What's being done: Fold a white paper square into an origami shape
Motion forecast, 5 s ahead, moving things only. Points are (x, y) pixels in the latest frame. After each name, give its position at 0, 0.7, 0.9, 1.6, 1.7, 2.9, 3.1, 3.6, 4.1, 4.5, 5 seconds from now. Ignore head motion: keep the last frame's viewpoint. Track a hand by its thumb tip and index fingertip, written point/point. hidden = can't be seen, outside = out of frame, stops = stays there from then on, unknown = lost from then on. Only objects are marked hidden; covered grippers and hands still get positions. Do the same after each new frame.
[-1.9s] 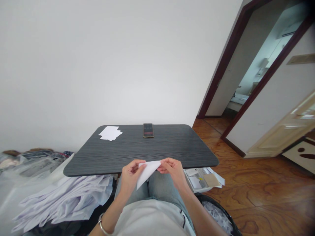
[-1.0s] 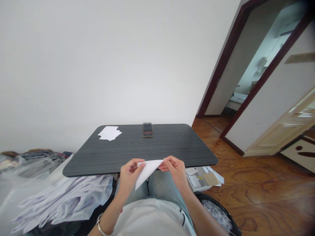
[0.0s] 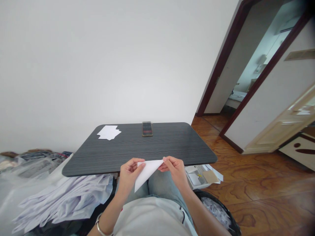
white folded paper square: (146, 170) (145, 171) (146, 171) (150, 160) (148, 158) (149, 164) (149, 164) (147, 162) stops
left hand: (145, 165)/(144, 162) (145, 165)/(144, 162) (145, 165)/(144, 163) (144, 158)/(142, 157) (144, 159)/(140, 157) (149, 165)/(147, 154) (150, 166)/(150, 156) (151, 166)/(149, 156) (149, 166)/(148, 155) stops
right hand: (163, 157)/(160, 164) (164, 158)/(163, 162) (164, 157)/(163, 162) (147, 171)/(145, 172) (151, 167)/(149, 169) (156, 163)/(155, 160) (156, 163)/(156, 161) (159, 162)/(158, 160) (161, 160)/(158, 161) (167, 155)/(161, 159) (165, 158)/(161, 163)

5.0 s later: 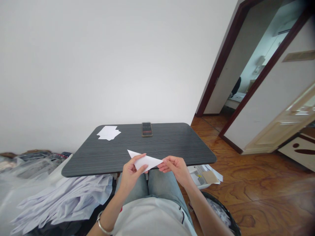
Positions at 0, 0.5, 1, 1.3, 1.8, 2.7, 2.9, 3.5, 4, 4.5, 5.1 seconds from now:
white folded paper square: (144, 161) (144, 161) (145, 162) (146, 163) (146, 162) (147, 162) (148, 163) (146, 159) (155, 171) (155, 161) (152, 159)
left hand: (147, 166)/(146, 155) (147, 166)/(146, 155) (147, 166)/(145, 155) (148, 167)/(148, 156) (148, 167)/(147, 156) (148, 167)/(147, 156) (149, 168)/(148, 156) (145, 162)/(142, 150) (154, 171)/(153, 154) (154, 169)/(145, 149) (147, 160)/(148, 154)
right hand: (164, 159)/(160, 164) (163, 160)/(161, 164) (165, 158)/(160, 164) (161, 161)/(159, 166) (163, 161)/(159, 166) (163, 161)/(162, 166) (160, 163)/(160, 168) (156, 174)/(154, 172) (159, 163)/(159, 165) (161, 157)/(159, 157) (160, 157)/(160, 158)

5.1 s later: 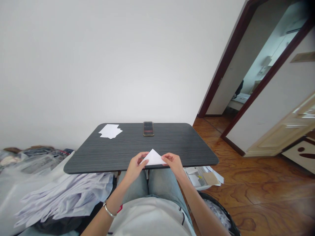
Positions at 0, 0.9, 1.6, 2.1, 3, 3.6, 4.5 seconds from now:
left hand: (149, 160)/(150, 154) (149, 173)/(154, 161) (150, 172)/(154, 160) (152, 172)/(155, 161) stops
right hand: (161, 157)/(162, 158) (158, 155)/(157, 155) (168, 155)/(164, 153) (163, 169)/(159, 162) (158, 174)/(157, 162) stops

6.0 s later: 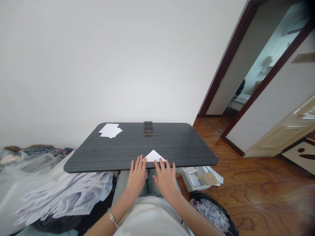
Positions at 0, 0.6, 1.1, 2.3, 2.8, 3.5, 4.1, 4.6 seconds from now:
left hand: (144, 171)/(146, 159) (147, 175)/(153, 164) (148, 173)/(153, 162) (142, 171)/(145, 161) (138, 171)/(141, 161) (141, 170)/(142, 159) (148, 171)/(152, 161) (141, 170)/(144, 161)

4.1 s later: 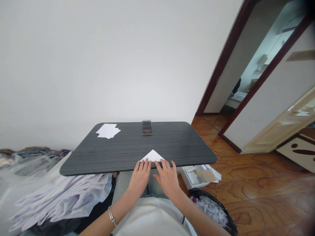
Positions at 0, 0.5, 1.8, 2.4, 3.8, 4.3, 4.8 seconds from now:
left hand: (147, 172)/(151, 162) (140, 171)/(143, 162) (150, 169)/(154, 162) (142, 170)/(147, 162) (149, 172)/(153, 162) stops
right hand: (155, 173)/(155, 161) (161, 172)/(162, 162) (158, 169)/(154, 160) (157, 171)/(154, 162) (162, 167)/(159, 163) (169, 166)/(166, 163) (170, 163)/(167, 158)

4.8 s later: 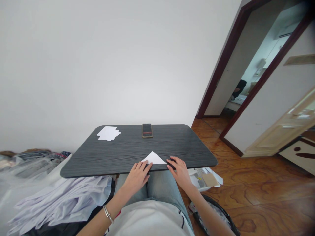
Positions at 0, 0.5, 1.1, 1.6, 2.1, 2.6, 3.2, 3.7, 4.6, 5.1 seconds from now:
white folded paper square: (153, 159) (153, 158) (148, 156) (149, 155) (150, 154) (150, 155) (148, 157) (151, 158) (149, 167) (147, 169)
left hand: (149, 174)/(153, 164) (149, 174)/(153, 164) (140, 161)/(138, 154) (140, 161)/(138, 155) (135, 161)/(136, 157) (134, 160)/(138, 155) (135, 160)/(140, 158) (140, 166)/(143, 160) (145, 167)/(145, 168) (145, 167)/(147, 164)
right hand: (170, 166)/(167, 161) (163, 161)/(163, 160) (162, 160)/(162, 155) (162, 159)/(160, 164) (163, 159)/(162, 164) (162, 160)/(160, 164) (162, 160)/(161, 166) (164, 160)/(162, 166) (155, 167)/(151, 166) (155, 168)/(151, 167)

